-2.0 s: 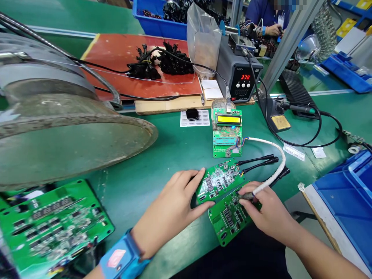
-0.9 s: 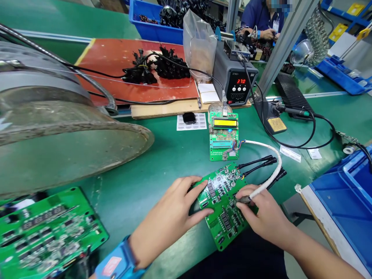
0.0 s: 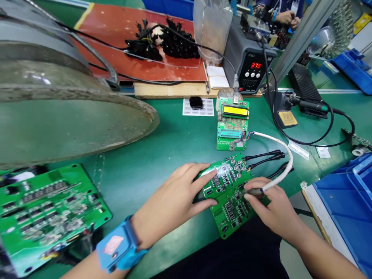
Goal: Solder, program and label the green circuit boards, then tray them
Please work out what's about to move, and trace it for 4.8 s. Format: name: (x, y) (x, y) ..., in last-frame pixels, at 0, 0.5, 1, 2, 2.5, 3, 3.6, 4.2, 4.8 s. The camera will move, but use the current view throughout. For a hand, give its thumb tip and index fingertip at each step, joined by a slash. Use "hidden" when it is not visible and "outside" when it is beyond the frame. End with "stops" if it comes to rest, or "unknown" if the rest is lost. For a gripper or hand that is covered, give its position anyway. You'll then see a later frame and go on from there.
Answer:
programming probe with white cable: (256, 191) (244, 158) (243, 163) (236, 159) stops
right hand: (250, 197)/(246, 192) (235, 163)/(232, 163) (234, 166)/(231, 163) (229, 162)/(228, 160) stops

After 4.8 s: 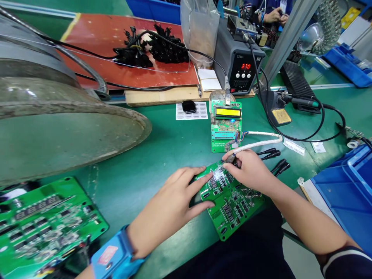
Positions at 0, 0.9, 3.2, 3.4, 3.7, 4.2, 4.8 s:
programming probe with white cable: (231, 158) (231, 158) (303, 158) (302, 166) stops
soldering iron: (302, 102) (302, 102) (302, 102) (302, 102) (302, 102) (301, 106) (337, 109)
green circuit board with black cables: (218, 181) hidden (227, 173) stops
right hand: (225, 164)/(223, 163) (225, 164)/(223, 162) (300, 154)/(302, 145) (301, 155)/(300, 147) (299, 131)/(298, 126) (286, 101)/(290, 99) (328, 110)/(337, 106)

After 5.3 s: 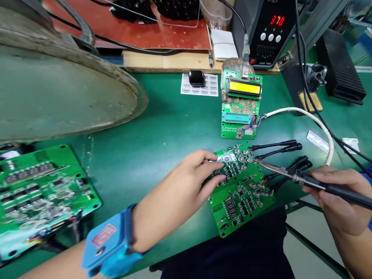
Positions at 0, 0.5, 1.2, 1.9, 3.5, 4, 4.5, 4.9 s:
soldering iron: (362, 146) (304, 188) (299, 191) (301, 192) hidden (337, 228) (336, 235) (336, 240)
small pin header: hidden hidden (245, 160) (245, 159) (204, 148) stops
left hand: (224, 177)/(225, 168) (234, 158)/(235, 161) (241, 156)/(233, 170) (238, 155)/(232, 169) (203, 146)/(202, 144) (254, 192)/(253, 196) (252, 190)/(249, 197) (253, 190)/(249, 199)

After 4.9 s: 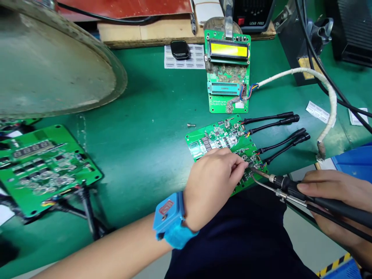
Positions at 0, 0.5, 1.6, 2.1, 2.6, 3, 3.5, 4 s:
soldering iron: (317, 199) (316, 199) (315, 200) (316, 201) (317, 201) (317, 201) (316, 201) (315, 208)
right hand: (311, 200)/(301, 192) (307, 199)/(299, 192) (312, 202)/(299, 195) (311, 200)/(298, 193) (314, 202)/(299, 193) (312, 203)/(298, 194) (310, 205)/(297, 195) (313, 212)/(293, 201)

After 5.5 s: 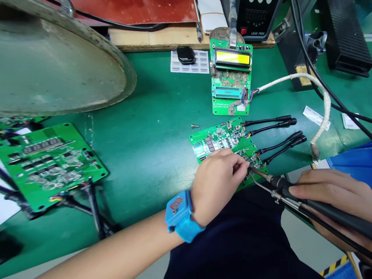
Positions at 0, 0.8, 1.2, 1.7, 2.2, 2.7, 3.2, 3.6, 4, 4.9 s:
soldering iron: (311, 201) (341, 162) (326, 177) (316, 177) (315, 172) (316, 171) (329, 163) (341, 155) (353, 139) hidden
small pin header: (249, 164) (181, 121) (184, 119) (197, 113) stops
left hand: (244, 162)/(241, 175) (177, 121)/(173, 127) (183, 120)/(180, 119) (181, 120)/(178, 120) (181, 120)/(178, 120) (180, 120)/(178, 120) (178, 120)/(177, 120) (180, 129)/(178, 122) (197, 134)/(182, 112) outside
right hand: (309, 205)/(292, 198) (355, 168)/(351, 156) (318, 181)/(317, 172) (303, 179)/(295, 171) (303, 175)/(297, 168) (301, 174)/(295, 168) unknown

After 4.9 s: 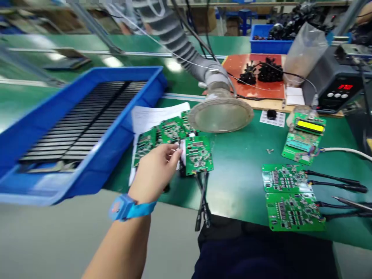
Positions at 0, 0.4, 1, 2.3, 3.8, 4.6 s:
soldering iron: hidden hidden hidden (284, 211) (265, 202) (266, 202)
green circuit board with black cables: (199, 155) (199, 156) (178, 186) (214, 196) (216, 192) (218, 192)
left hand: (187, 151)/(184, 150) (193, 152)/(184, 160) (175, 198)/(169, 209) (217, 220)/(205, 195) (211, 190)/(210, 201) (211, 191)/(211, 201)

